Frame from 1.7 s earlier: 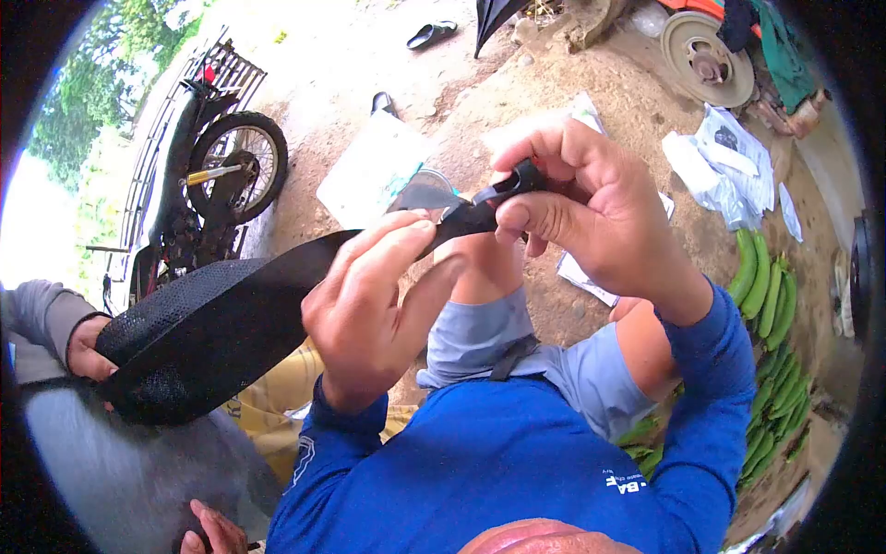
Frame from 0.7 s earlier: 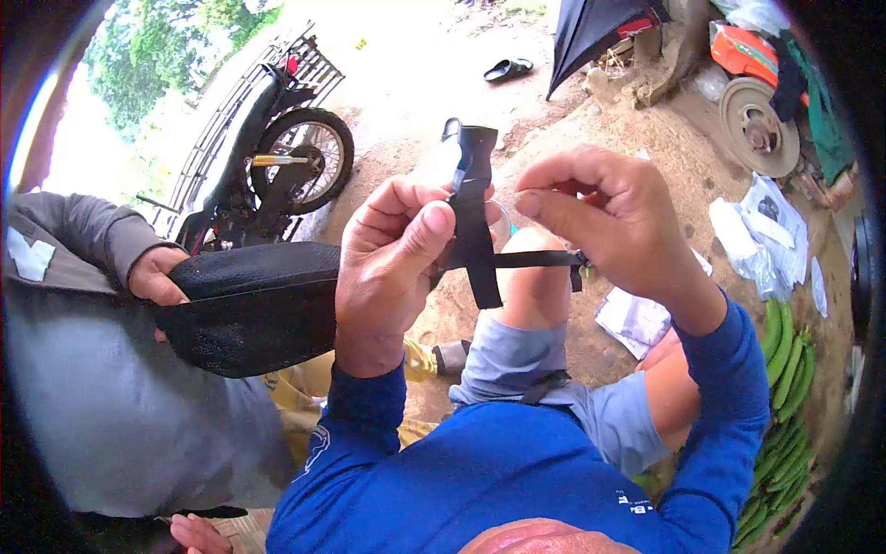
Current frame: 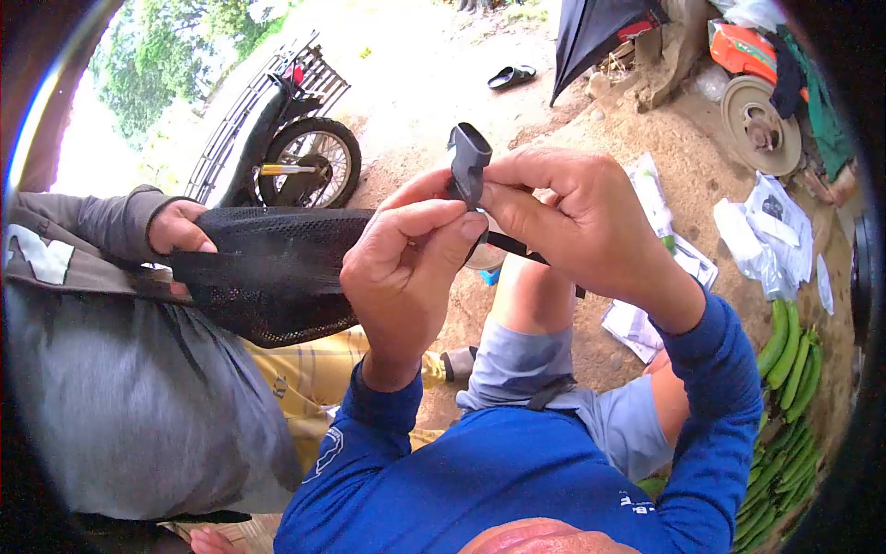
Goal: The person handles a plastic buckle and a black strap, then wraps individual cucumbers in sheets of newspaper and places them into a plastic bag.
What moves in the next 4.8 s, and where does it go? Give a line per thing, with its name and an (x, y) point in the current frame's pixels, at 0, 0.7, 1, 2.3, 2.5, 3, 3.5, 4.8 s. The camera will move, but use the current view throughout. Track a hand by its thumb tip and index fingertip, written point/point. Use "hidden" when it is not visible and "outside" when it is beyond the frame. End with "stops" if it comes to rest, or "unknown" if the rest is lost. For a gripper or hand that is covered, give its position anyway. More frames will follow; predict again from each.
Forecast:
black plastic buckle: (471, 150) (503, 137) (474, 124) (512, 116) (515, 110) (477, 98) (496, 106) (512, 104)
black strap with mesh pouch: (473, 229) (498, 198) (485, 238) (529, 225) (524, 219) (489, 217) (520, 207) (505, 180)
left hand: (469, 220)/(456, 204) (483, 214)/(463, 185) (433, 191)/(456, 163) (509, 232)/(518, 176) (493, 204)/(509, 162) (442, 181)/(468, 151) (520, 217)/(499, 178) (525, 186)/(485, 130)
right hand: (492, 200)/(480, 184) (522, 191)/(502, 170) (529, 179)/(521, 151) (576, 192)/(574, 164) (569, 176)/(562, 147) (554, 162)/(535, 154) (544, 185)/(532, 165) (572, 164)/(565, 133)

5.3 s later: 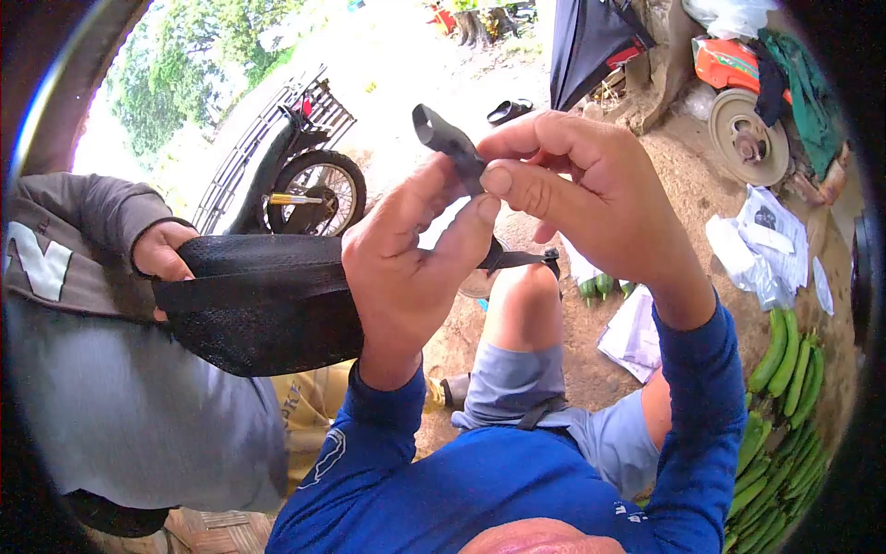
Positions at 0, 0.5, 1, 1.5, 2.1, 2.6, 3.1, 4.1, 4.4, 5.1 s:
black plastic buckle: (443, 134) (464, 158) (450, 149) (487, 134) (472, 130) (492, 141) (506, 160) (508, 143) (498, 159) (533, 224)
black strap with mesh pouch: (473, 180) (478, 200) (494, 223) (478, 172) (460, 177) (474, 186) (442, 197) (458, 200) (440, 191) (447, 221)
left hand: (486, 202)/(457, 162) (500, 194)/(476, 167) (504, 189)/(490, 163) (527, 181)/(507, 157) (508, 180)/(486, 153) (511, 190)/(488, 165) (485, 215)/(413, 100) (478, 259)/(434, 177) (489, 240)/(462, 178) (482, 262)/(458, 236)
right hand: (502, 177)/(491, 161) (536, 170)/(529, 142) (516, 158)/(506, 160) (558, 163)/(558, 120) (545, 150)/(528, 143) (554, 165)/(564, 150) (549, 164)/(544, 183) (541, 155)/(528, 180) (540, 202)/(510, 181) (529, 258)/(505, 211)

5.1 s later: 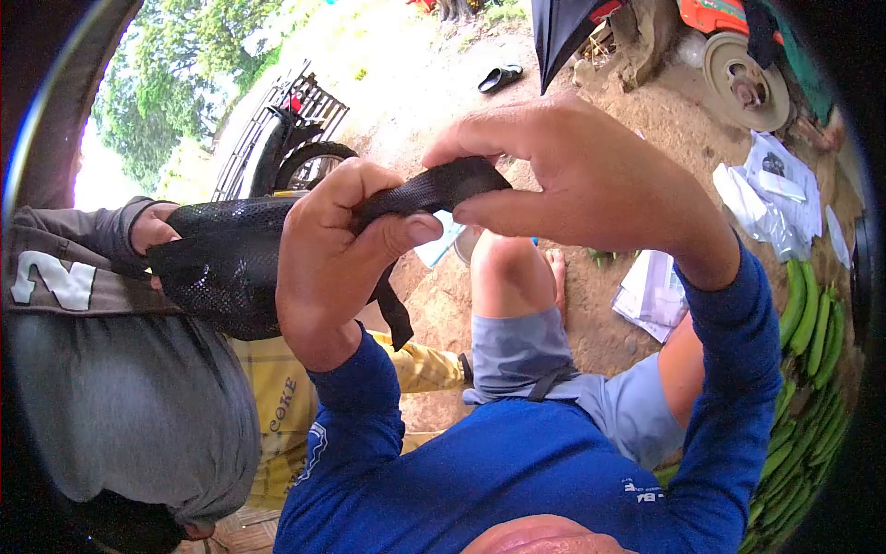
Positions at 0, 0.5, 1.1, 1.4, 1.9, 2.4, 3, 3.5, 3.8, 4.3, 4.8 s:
black plastic buckle: (496, 180) (502, 171) (507, 152) (520, 127) (514, 138) (503, 135) (537, 216) (537, 216) (537, 216) hidden hidden
black strap with mesh pouch: (422, 191) (399, 198) (391, 163) (382, 136) (420, 157) (414, 157) (447, 224) (447, 224) (447, 224) (447, 224) hidden
left hand: (436, 225)/(409, 202) (323, 218)/(322, 230) (335, 205)/(331, 216) (319, 206)/(290, 191) (388, 181)/(361, 165) (372, 180)/(345, 175) (597, 377)/(614, 349) (654, 263)/(661, 235) (610, 171)/(604, 157) (614, 163)/(605, 145) (619, 183)/(609, 165)
right hand: (479, 213)/(448, 168) (473, 203)/(448, 158) (493, 179)/(483, 132) (518, 155)/(505, 112) (514, 161)/(519, 133) (501, 164)/(516, 135) (662, 179)/(659, 159) (706, 176)/(703, 170) (728, 210)/(726, 205) (687, 333)/(685, 333) (711, 355)/(710, 358)

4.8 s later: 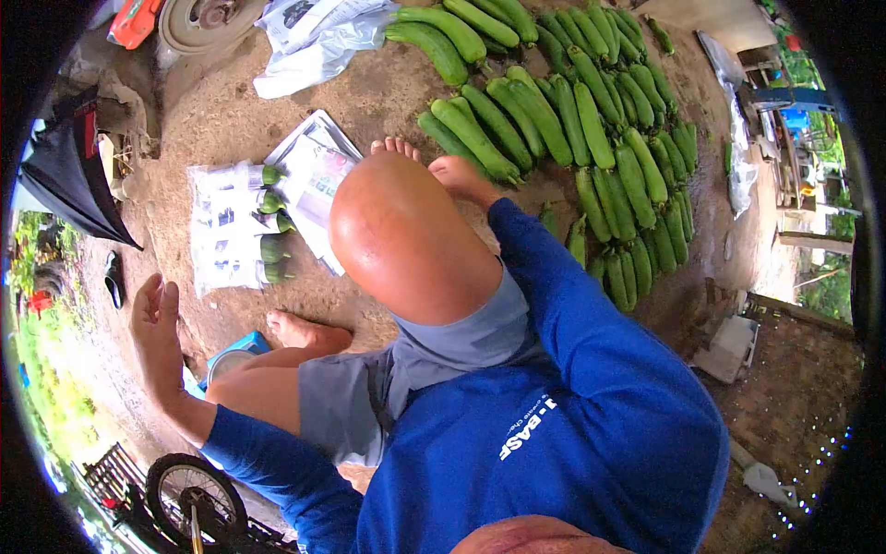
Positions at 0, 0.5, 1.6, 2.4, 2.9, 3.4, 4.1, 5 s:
green cucumber: (536, 111) (535, 109) (493, 18) (244, 140) (321, 190) (342, 196) (324, 195) (331, 198)
left hand: (169, 284)/(159, 277) (177, 281)/(167, 273) (182, 273)/(169, 262) (270, 217)/(241, 195) (323, 238)/(306, 222) (334, 239)/(317, 218) (315, 216)/(312, 218) (338, 218)/(324, 187)
right hand: (426, 175)/(431, 175) (549, 138)/(560, 127) (494, 58)/(502, 43) (244, 177)/(245, 168) (361, 209)/(342, 208) (354, 218)/(358, 218) (318, 200)/(324, 190) (346, 197)/(331, 184)

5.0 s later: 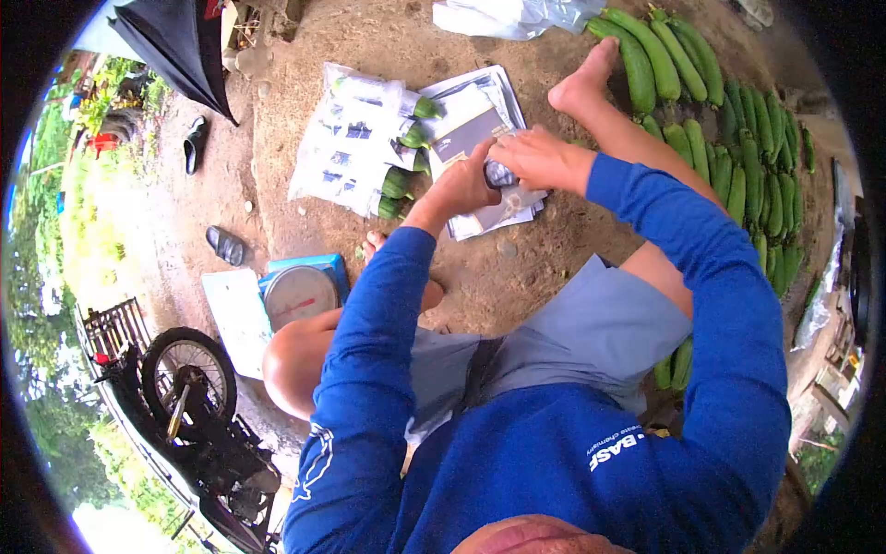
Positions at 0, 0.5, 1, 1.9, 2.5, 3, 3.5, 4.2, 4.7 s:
green cucumber: (501, 172) (423, 196) (449, 202) (343, 177) hidden hidden hidden hidden hidden
green cucumber: hidden hidden hidden hidden (749, 222) (733, 205) (786, 185) (495, 133) (502, 166)
pale pink printed newspaper sheet: (501, 172) (438, 193) (452, 203) (343, 177) hidden hidden hidden hidden hidden
gray printed newspaper sheet: (468, 138) (468, 138) (468, 138) (468, 138) (468, 138) (468, 138) (468, 138) (468, 138) (491, 152)
left hand: (499, 194)/(495, 154) (425, 225)/(428, 191) (388, 177)/(355, 154) (360, 201)/(341, 193) (347, 192)/(332, 167) (382, 166)/(376, 125) (571, 159)/(572, 127) (493, 183)/(478, 151) (485, 199)/(477, 166)
right hand: (518, 178)/(507, 157) (488, 195)/(462, 165) (491, 238)/(485, 207) (369, 199)/(372, 193) (738, 118)/(741, 113) (722, 213)/(734, 218) (795, 173)/(782, 163) (510, 192)/(508, 179) (508, 202)/(516, 200)

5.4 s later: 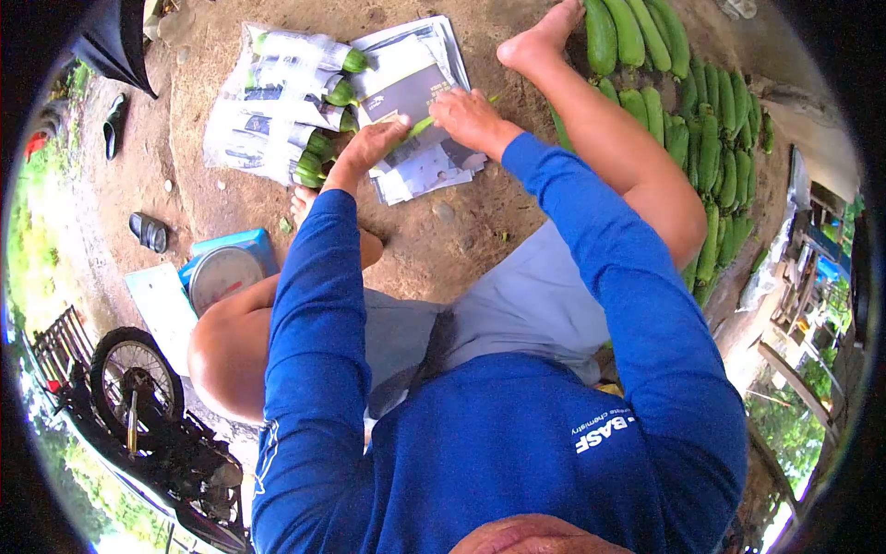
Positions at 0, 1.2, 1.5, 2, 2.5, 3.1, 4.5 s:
green cucumber: (422, 125) (474, 151) (461, 189) (382, 133) (286, 122) hidden hidden
gray printed newspaper sheet: (408, 100) (469, 154) (458, 193) (388, 136) (299, 123) hidden hidden
left hand: (410, 128)/(408, 128) (469, 193)/(465, 133) (423, 237)/(439, 155) (309, 98)/(281, 80) (285, 117)/(277, 103) (294, 114)/(280, 105) (429, 207)/(424, 163)
right hand: (439, 121)/(441, 118) (488, 169)/(475, 137) (463, 232)/(455, 193) (419, 174)/(416, 142) (306, 140)/(310, 123) (421, 112)/(427, 103) (623, 37)/(620, 24)

